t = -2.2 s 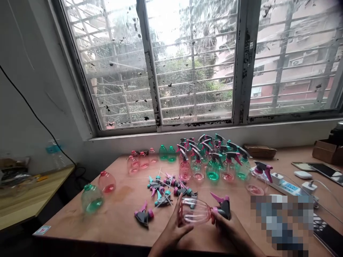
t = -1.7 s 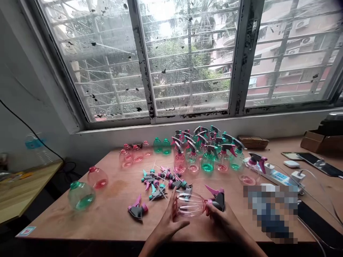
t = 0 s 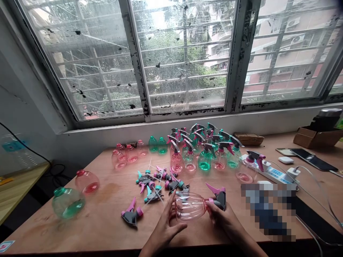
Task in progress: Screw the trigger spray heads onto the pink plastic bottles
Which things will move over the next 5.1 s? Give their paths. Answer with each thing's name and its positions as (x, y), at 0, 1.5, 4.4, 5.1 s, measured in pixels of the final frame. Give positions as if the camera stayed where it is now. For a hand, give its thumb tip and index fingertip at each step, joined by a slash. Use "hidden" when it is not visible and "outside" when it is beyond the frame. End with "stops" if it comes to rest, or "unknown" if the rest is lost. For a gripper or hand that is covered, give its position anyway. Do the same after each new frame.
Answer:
left hand: (186, 226)/(175, 191) (183, 223)/(171, 189) (153, 217)/(172, 187) (186, 224)/(177, 192)

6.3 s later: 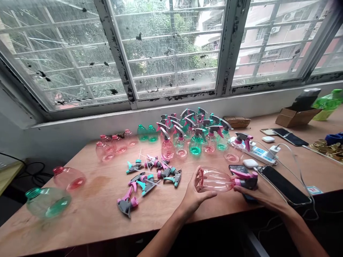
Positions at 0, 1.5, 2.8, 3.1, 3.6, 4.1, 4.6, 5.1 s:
translucent pink plastic bottle: (215, 181) (185, 189) stops
left hand: (219, 196)/(201, 167) (186, 208)/(165, 175) (183, 208)/(171, 175) (182, 208)/(172, 177) (184, 212)/(173, 177) (183, 211)/(174, 179) (183, 211)/(174, 179) (183, 211)/(171, 178)

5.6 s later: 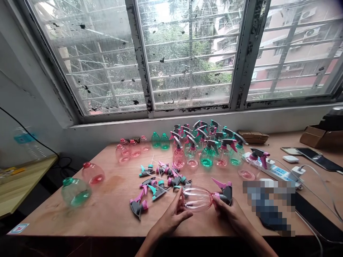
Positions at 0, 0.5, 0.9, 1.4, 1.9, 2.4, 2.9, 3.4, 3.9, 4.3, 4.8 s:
right hand: (215, 196)/(217, 204) (214, 196)/(214, 200) (214, 196)/(215, 198) (215, 196)/(216, 195) (214, 197)/(215, 196) stops

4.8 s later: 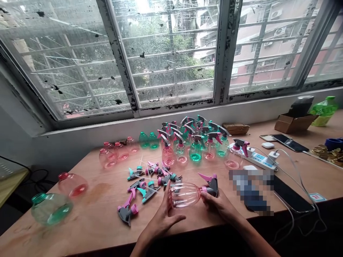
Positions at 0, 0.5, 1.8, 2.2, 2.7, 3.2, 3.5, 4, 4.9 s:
right hand: (202, 191)/(202, 190) (202, 191)/(202, 191) (202, 191)/(203, 194) (202, 193)/(202, 193) (201, 194)/(201, 194) (202, 191)/(203, 196) (202, 191)/(202, 192) (202, 190)/(203, 191) (202, 189)/(204, 197)

